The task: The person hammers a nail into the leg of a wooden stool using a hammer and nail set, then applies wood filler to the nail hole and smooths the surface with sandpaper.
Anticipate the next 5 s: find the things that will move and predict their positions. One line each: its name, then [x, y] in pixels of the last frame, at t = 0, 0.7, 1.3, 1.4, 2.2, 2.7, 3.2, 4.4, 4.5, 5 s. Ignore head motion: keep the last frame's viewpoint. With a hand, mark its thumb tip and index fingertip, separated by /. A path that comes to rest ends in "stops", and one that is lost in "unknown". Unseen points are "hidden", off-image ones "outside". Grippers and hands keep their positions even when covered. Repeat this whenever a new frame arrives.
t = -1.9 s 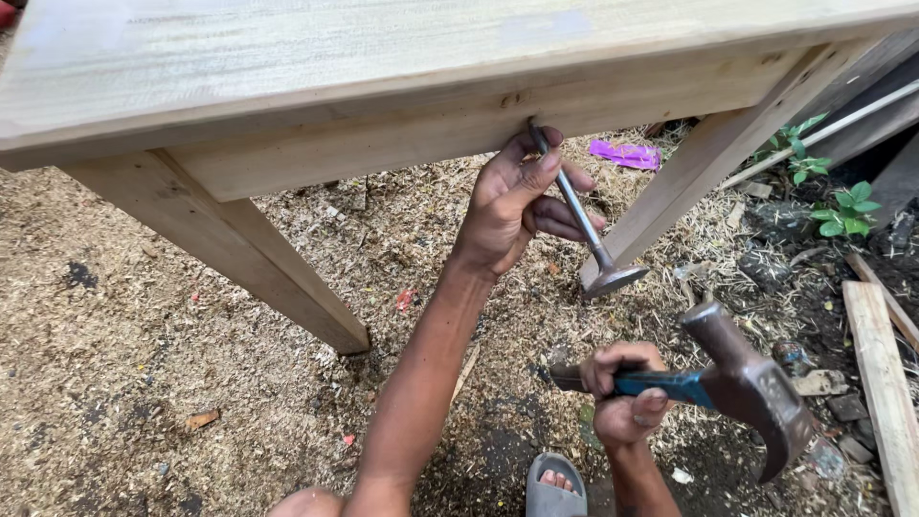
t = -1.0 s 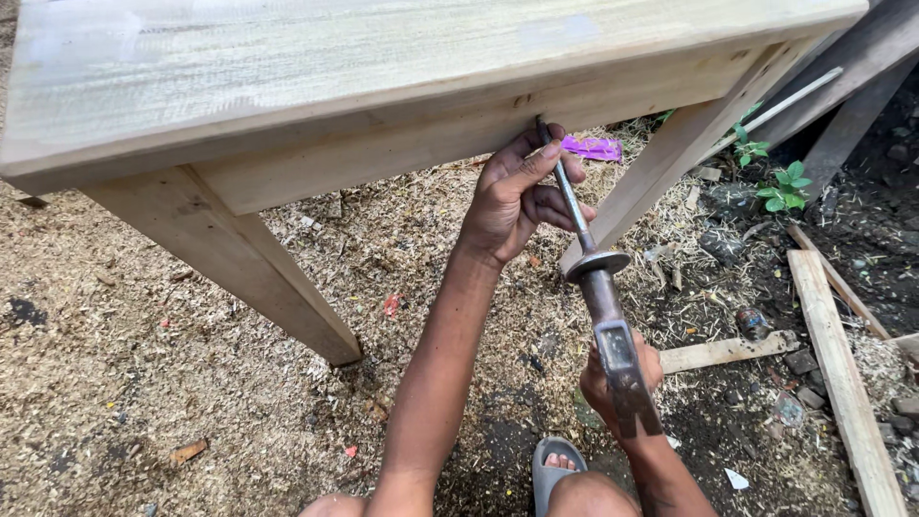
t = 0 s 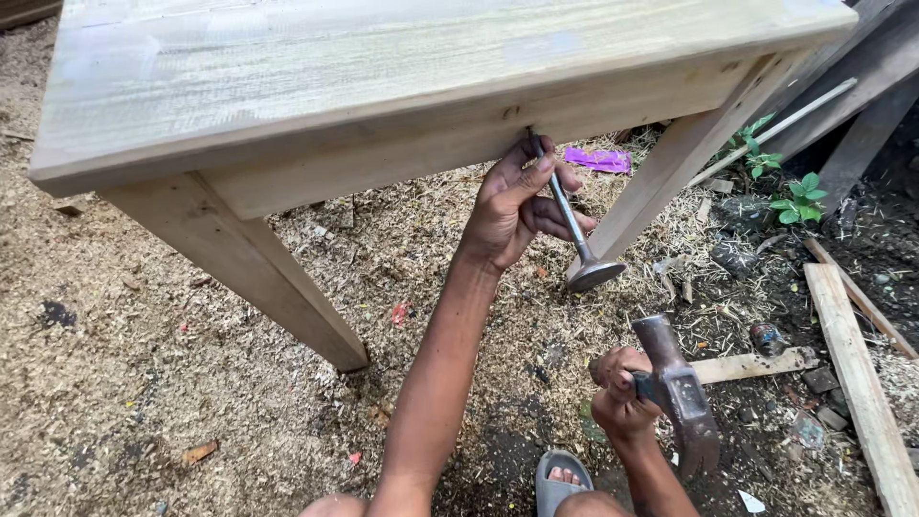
claw hammer with blue handle: [661, 388] [633, 343] [683, 418] [677, 407] [670, 427] [675, 410] [685, 417] [632, 344] [601, 329] [511, 284]
valve-shaped steel nail set: [566, 213] [568, 203] [562, 212] [559, 210] [566, 203] [561, 204] [569, 201] [395, 228] [372, 259] [289, 326]
left hand: [542, 163]/[554, 153] [534, 153]/[550, 150] [532, 164]/[543, 153] [532, 159]/[542, 152] [533, 155]/[542, 150] [538, 152]/[547, 149] [533, 147]/[551, 147] [348, 182]/[359, 168] [333, 197]/[346, 179] [266, 270]/[284, 256]
right hand: [617, 368]/[611, 381] [591, 338]/[584, 355] [648, 404]/[626, 391] [645, 397]/[627, 391] [630, 371]/[626, 379] [641, 399]/[622, 389] [629, 384]/[630, 401] [573, 345]/[561, 308] [531, 312]/[533, 290] [473, 300]/[463, 298]

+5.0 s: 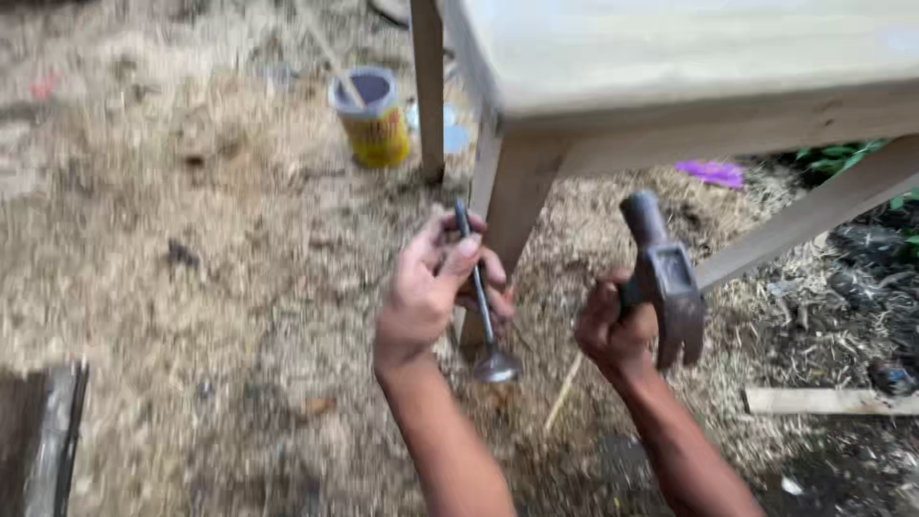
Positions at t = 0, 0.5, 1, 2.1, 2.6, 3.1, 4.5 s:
claw hammer with blue handle: [655, 284] [652, 364] [685, 484] [622, 453] [615, 472] [600, 437] [633, 449]
valve-shaped steel nail set: [480, 294] [516, 299] [619, 282] [558, 262] [549, 261] [539, 254] [580, 238]
left hand: [471, 236]/[478, 225] [513, 247]/[521, 243] [585, 208]/[603, 214] [532, 197]/[553, 190] [522, 198]/[543, 189] [513, 194]/[530, 185] [549, 172]/[571, 160]
right hand: [610, 295]/[597, 292] [602, 352]/[593, 356] [660, 485]/[648, 460] [594, 420]/[587, 415] [593, 428]/[583, 424] [578, 409]/[574, 410] [589, 428]/[595, 425]

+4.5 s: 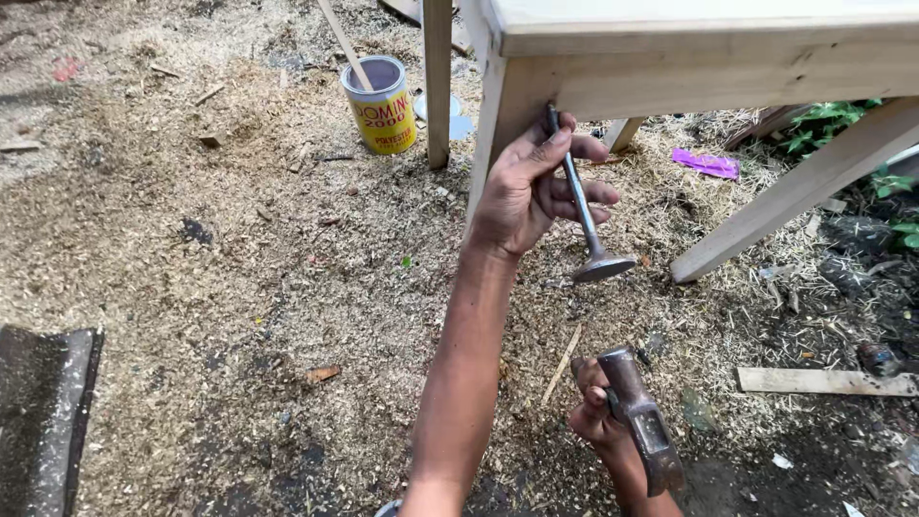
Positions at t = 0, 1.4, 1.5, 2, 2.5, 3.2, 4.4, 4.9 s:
claw hammer with blue handle: [629, 416] [636, 419] [640, 419] [661, 447] [627, 414] [641, 392] [651, 328] [680, 382]
valve-shaped steel nail set: [579, 198] [573, 197] [576, 195] [585, 191] [585, 192] [585, 177] stops
left hand: [551, 134]/[571, 124] [548, 131]/[565, 128] [549, 130]/[565, 126] [555, 125]/[577, 128] [561, 120]/[575, 125] [557, 107]/[579, 78] [560, 104]/[582, 75] [559, 106]/[585, 73]
right hand: [587, 397]/[592, 396] [590, 387]/[596, 374] [597, 392]/[597, 393] [619, 426]/[625, 436] [579, 368]/[587, 358] [593, 377]/[589, 384] [602, 329]/[595, 342] [633, 355]/[621, 358]

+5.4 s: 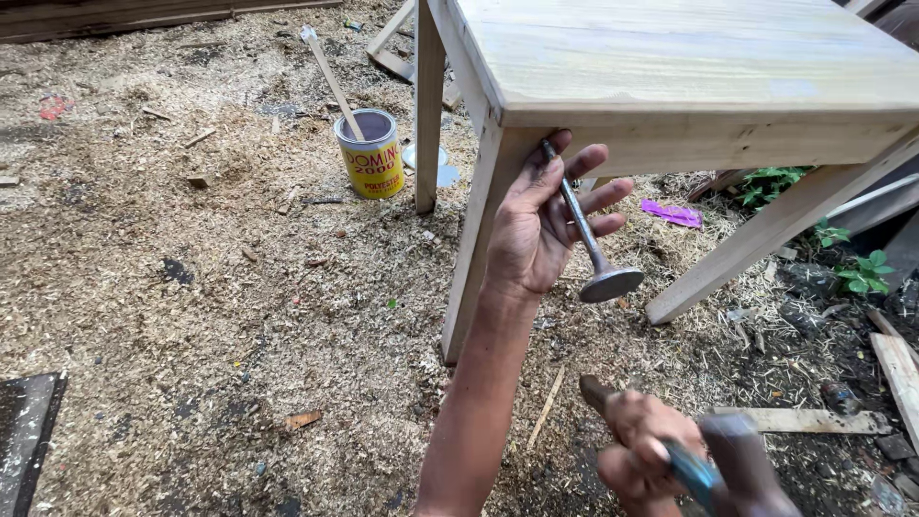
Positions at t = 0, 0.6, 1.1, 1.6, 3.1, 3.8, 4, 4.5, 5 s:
claw hammer with blue handle: [689, 467] [645, 376] [665, 397] [690, 462] [645, 439] [612, 362] [641, 452] [602, 456] [488, 442]
valve-shaped steel nail set: [580, 223] [585, 223] [580, 226] [581, 226] [566, 226] [566, 220] [556, 232] [518, 295] [474, 448]
left hand: [546, 160]/[568, 134] [549, 164]/[568, 139] [547, 172]/[569, 139] [546, 170]/[565, 139] [541, 169]/[559, 137] [542, 159]/[555, 139] [537, 173]/[554, 151] [521, 246]/[539, 244] [485, 400]/[499, 423]
right hand: [636, 429]/[634, 447] [600, 375]/[596, 378] [613, 392]/[609, 385] [628, 412]/[621, 428] [603, 414]/[592, 417] [576, 362]/[584, 388] [600, 413]/[605, 431] [572, 435]/[572, 446] [489, 439]/[491, 444]

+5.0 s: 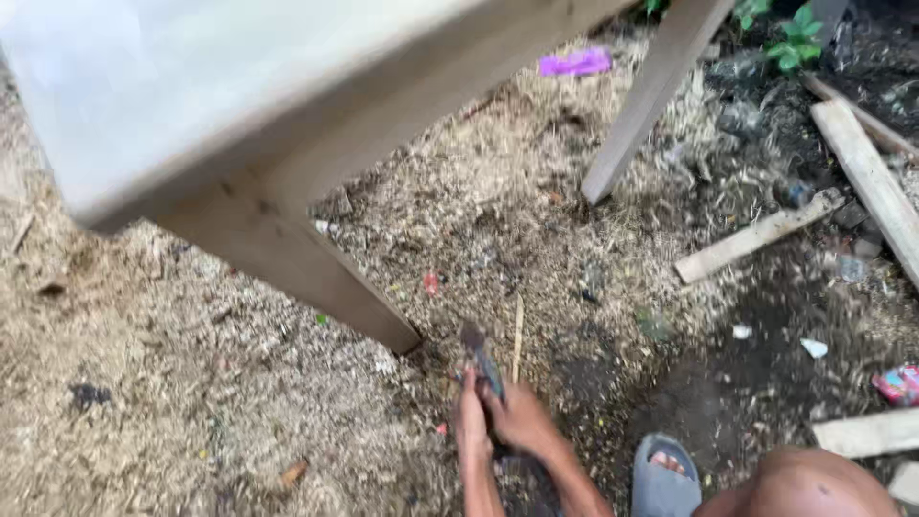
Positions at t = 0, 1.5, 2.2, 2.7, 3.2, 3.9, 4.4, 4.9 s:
claw hammer with blue handle: [491, 376] [166, 189] [396, 51] stops
valve-shaped steel nail set: [474, 402] outside [175, 84] outside [504, 213] [510, 244] [519, 256] [489, 231]
left hand: [465, 356]/[488, 367] outside outside outside outside unknown
right hand: [483, 389]/[489, 390] [83, 146]/[91, 162] outside/[244, 16] outside [552, 137]/[553, 160] [575, 176]/[563, 188] [575, 172]/[574, 193] [547, 176]/[536, 191]

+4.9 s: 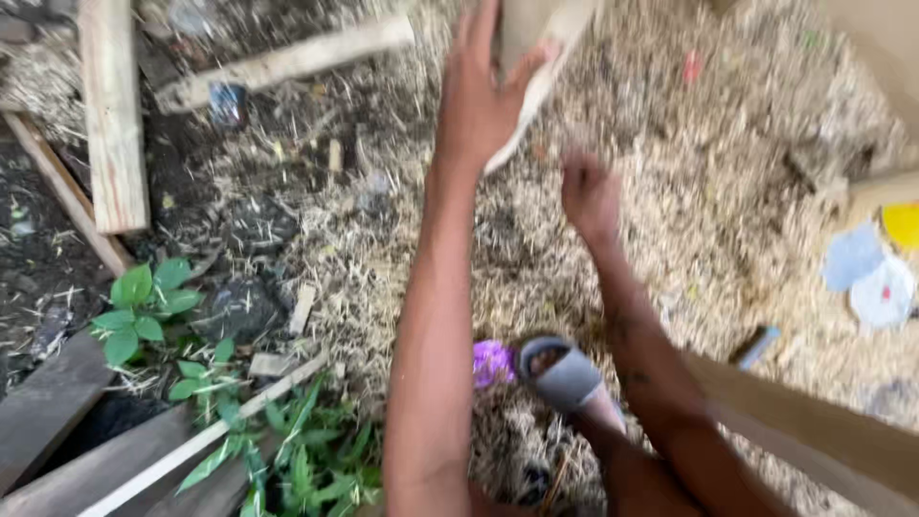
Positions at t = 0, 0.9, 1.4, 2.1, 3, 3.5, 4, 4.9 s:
valve-shaped steel nail set: [577, 161] [586, 78] [561, 169] hidden hidden [868, 381] stops
flat gray-blue putty scraper: [853, 257] [853, 257] [853, 257] [853, 257] [853, 257] [853, 257] [831, 256] [851, 320]
left hand: [558, 38]/outside [557, 49]/outside [559, 43]/outside [555, 16]/outside [448, 52]/outside [466, 377]/[429, 352] unknown
right hand: [566, 132]/[570, 128] [574, 72]/[579, 48] [536, 140]/[547, 150] [503, 183]/[513, 197] [750, 451]/[742, 482] [771, 295]/[792, 286] [744, 261]/[766, 245] [762, 305]/[761, 303]

